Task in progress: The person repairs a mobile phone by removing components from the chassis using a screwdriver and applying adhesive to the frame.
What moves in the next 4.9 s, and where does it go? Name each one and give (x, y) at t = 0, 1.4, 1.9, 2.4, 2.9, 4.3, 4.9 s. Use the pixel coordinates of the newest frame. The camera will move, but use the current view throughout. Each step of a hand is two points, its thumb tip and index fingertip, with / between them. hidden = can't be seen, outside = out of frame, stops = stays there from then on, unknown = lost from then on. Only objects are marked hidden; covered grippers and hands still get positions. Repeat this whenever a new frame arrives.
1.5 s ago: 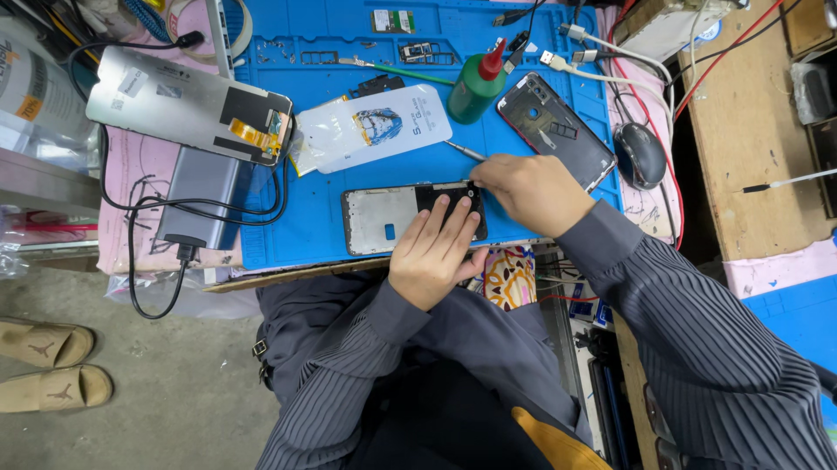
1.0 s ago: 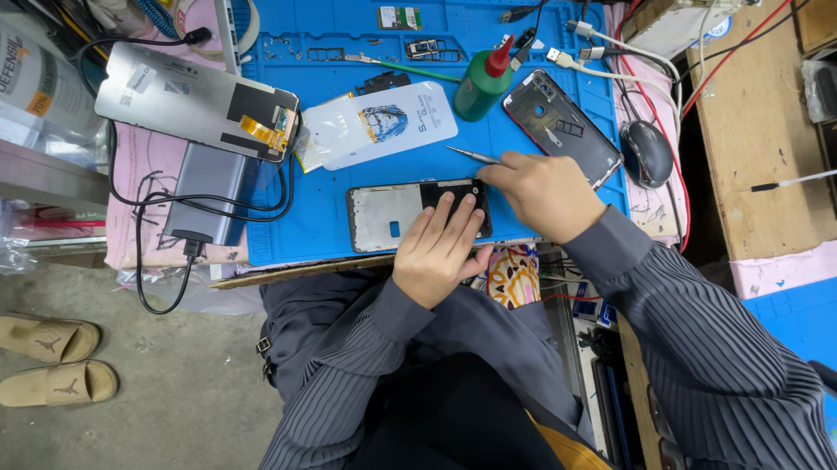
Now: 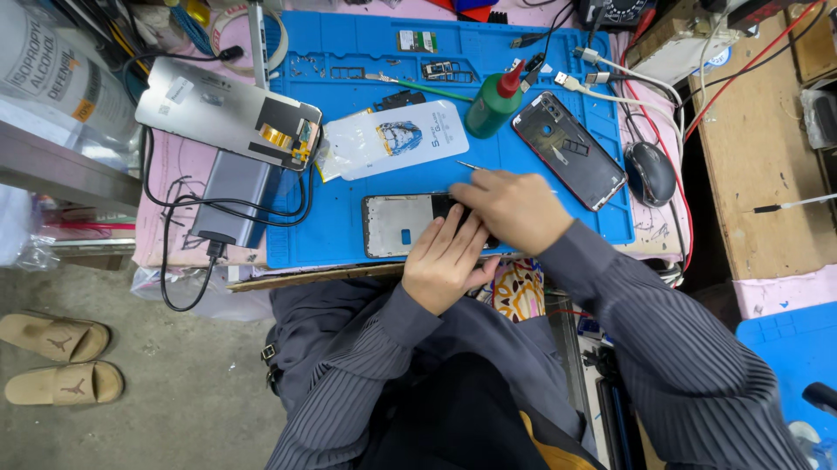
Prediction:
left hand: (494, 252)/(483, 220) (490, 251)/(484, 220) (491, 252)/(484, 222) (492, 249)/(484, 220) (490, 248)/(479, 220) (421, 264)/(410, 227) (425, 255)/(416, 225)
right hand: (475, 211)/(460, 192) (503, 194)/(488, 184) (496, 197)/(480, 183) (469, 201)/(452, 187) (460, 204)/(444, 187) (437, 199)/(424, 190) (424, 195)/(411, 182)

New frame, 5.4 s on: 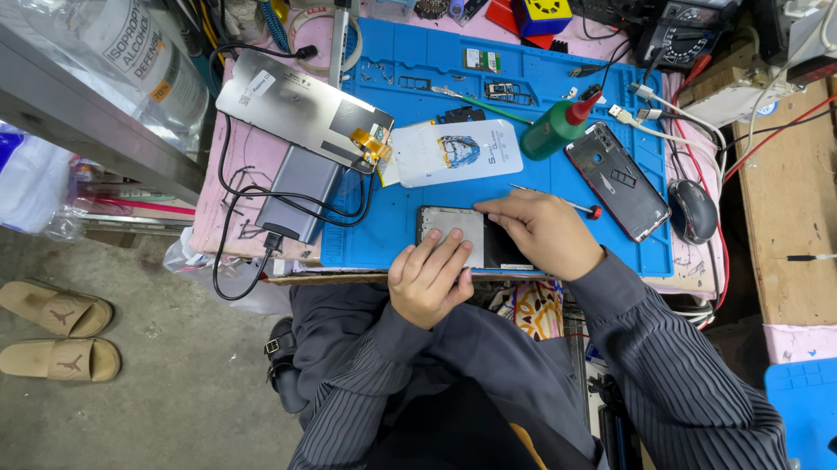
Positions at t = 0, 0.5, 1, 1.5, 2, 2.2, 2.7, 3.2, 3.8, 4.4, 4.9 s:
right hand: (494, 218)/(480, 207) (495, 218)/(480, 206) (494, 216)/(480, 205) (490, 218)/(474, 206) (481, 220)/(462, 205) (463, 226)/(439, 204) (468, 227)/(449, 204) (461, 221)/(442, 202) (459, 226)/(440, 204) (420, 213)/(424, 207) (451, 216)/(437, 201)

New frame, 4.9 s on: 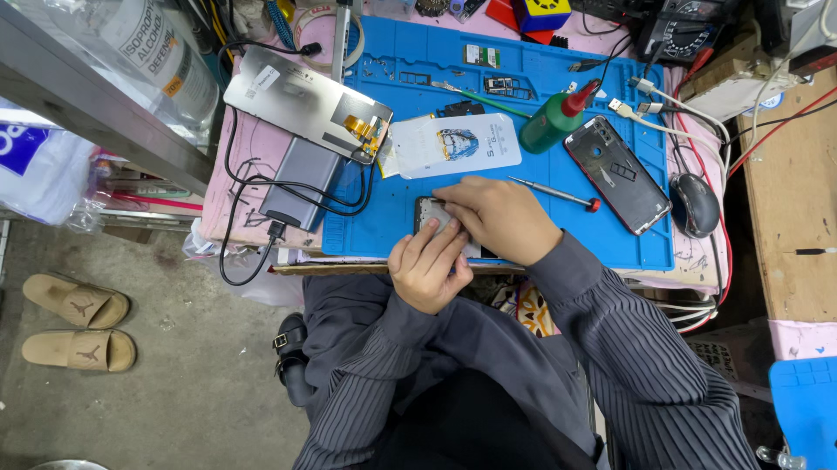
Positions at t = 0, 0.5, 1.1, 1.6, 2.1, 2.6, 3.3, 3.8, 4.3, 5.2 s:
left hand: (459, 252)/(462, 233) (457, 251)/(461, 233) (459, 250)/(462, 233) (457, 251)/(460, 233) (426, 242)/(414, 215) (423, 240)/(408, 211) stops
right hand: (452, 209)/(439, 195) (444, 201)/(434, 193) (440, 197)/(432, 192) (438, 198)/(425, 195) (450, 211)/(437, 197) (444, 206)/(428, 196) (445, 205)/(429, 196) (444, 200)/(429, 195) stops

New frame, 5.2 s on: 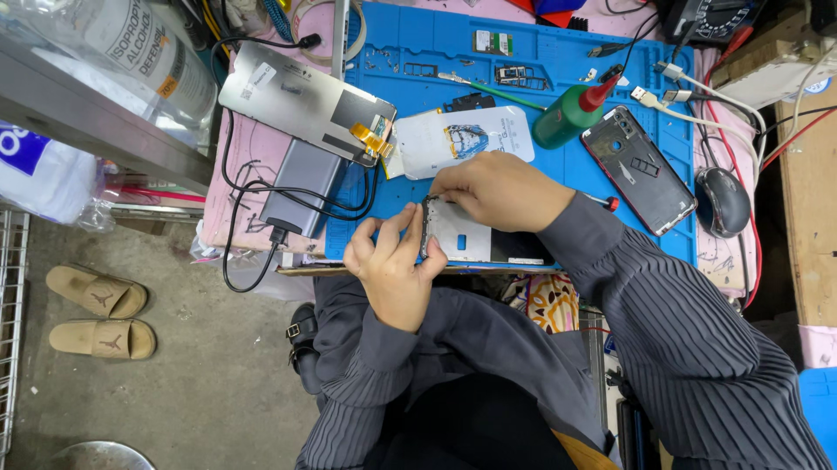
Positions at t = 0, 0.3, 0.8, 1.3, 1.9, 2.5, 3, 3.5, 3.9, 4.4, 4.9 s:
thin metal pry tool: hidden hidden hidden (479, 132) (480, 133) (539, 175) (538, 178) (522, 163) (509, 151) (478, 123) (525, 159)
right hand: (449, 199)/(437, 195) (450, 196)/(436, 196) (443, 192)/(435, 194) (445, 203)/(436, 204) (438, 207)/(435, 202) (460, 203)/(450, 194) (452, 201)/(449, 195) (457, 209)/(443, 196) (442, 201)/(433, 195) (434, 207)/(434, 208) (458, 216)/(449, 210)

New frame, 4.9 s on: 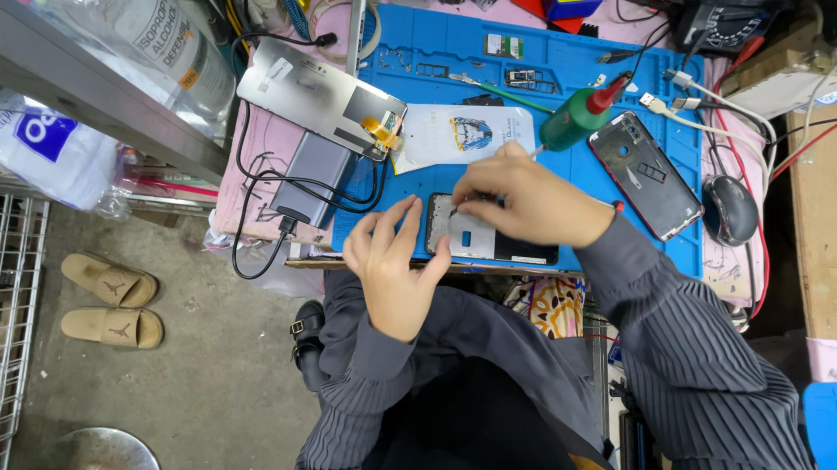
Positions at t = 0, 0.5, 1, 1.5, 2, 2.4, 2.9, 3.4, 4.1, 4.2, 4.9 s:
thin metal pry tool: (534, 155) hidden hidden hidden hidden (457, 193) hidden hidden hidden hidden hidden
left hand: (447, 240)/(420, 205) (427, 233)/(425, 229) (441, 232)/(423, 200) (439, 229)/(425, 198) (440, 231)/(427, 202) (440, 228)/(424, 199) (474, 262)/(459, 223) (474, 260)/(459, 224) (465, 253)/(460, 223) stops
right hand: (465, 212)/(457, 205) (491, 235)/(475, 223) (466, 202)/(458, 192) (461, 210)/(450, 186) (458, 196)/(446, 186) (473, 198)/(455, 188) (484, 204)/(468, 189) (481, 208)/(462, 192) (489, 206)/(474, 191) (477, 205)/(461, 191) (488, 222)/(470, 188)

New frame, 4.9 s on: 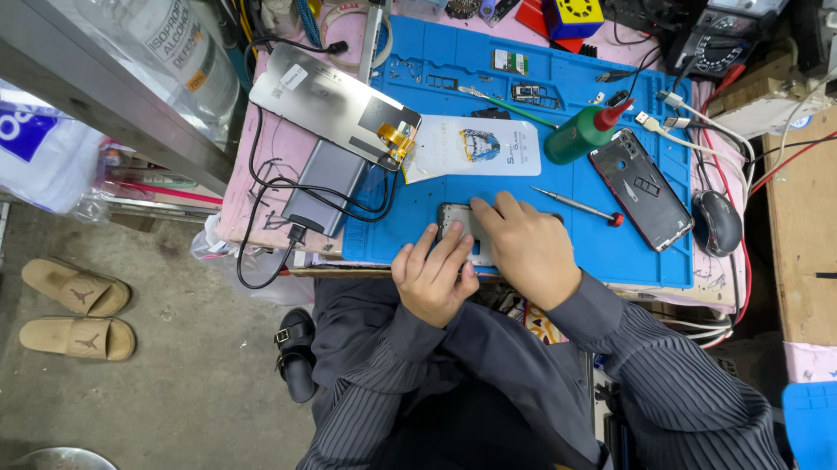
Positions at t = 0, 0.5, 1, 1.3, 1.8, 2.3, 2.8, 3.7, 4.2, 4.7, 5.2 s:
thin metal pry tool: hidden hidden hidden hidden hidden hidden hidden hidden (511, 217) (490, 204) (469, 203)
left hand: (467, 260)/(467, 236) (463, 256)/(463, 236) (463, 256)/(465, 239) (463, 257)/(464, 238) (461, 255)/(464, 237) (461, 253)/(465, 234) (460, 251)/(465, 234) (470, 256)/(453, 231) (447, 251)/(433, 244) (456, 238)/(436, 211) (457, 238)/(437, 212)
right hand: (494, 234)/(477, 201) (471, 229)/(456, 203) (480, 227)/(462, 203) (463, 221)/(448, 205) (461, 205)/(451, 199) (454, 204)/(453, 203) (450, 206)/(449, 206) (504, 226)/(495, 214) (525, 226)/(524, 217) (505, 211)/(503, 205) (485, 210)/(481, 203)

